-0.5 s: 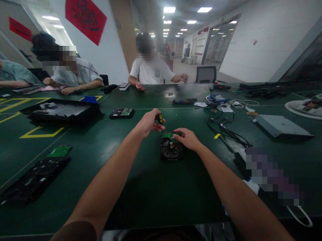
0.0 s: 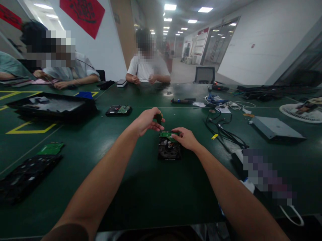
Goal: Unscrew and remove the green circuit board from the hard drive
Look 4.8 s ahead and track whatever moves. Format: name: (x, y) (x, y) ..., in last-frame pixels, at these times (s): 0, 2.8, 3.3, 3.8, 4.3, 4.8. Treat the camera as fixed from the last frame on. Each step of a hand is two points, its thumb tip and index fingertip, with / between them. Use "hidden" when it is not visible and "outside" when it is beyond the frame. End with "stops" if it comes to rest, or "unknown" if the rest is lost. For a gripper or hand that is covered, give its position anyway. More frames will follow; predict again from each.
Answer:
green and yellow screwdriver: (159, 119) (181, 133) (180, 134) (178, 135) (174, 140) (185, 131)
hard drive with green circuit board: (169, 146) (167, 147) (167, 147) (166, 148) (160, 157) (157, 162)
black drive with protruding green board: (29, 174) (29, 174) (46, 165) (57, 159) (131, 130) (160, 125)
left hand: (161, 112)/(163, 116) (135, 140)/(132, 132) unknown
right hand: (172, 135)/(172, 131) (178, 146)/(175, 134) (178, 148)/(173, 135) (178, 149)/(173, 136) (175, 156)/(170, 143) (178, 140)/(176, 134)

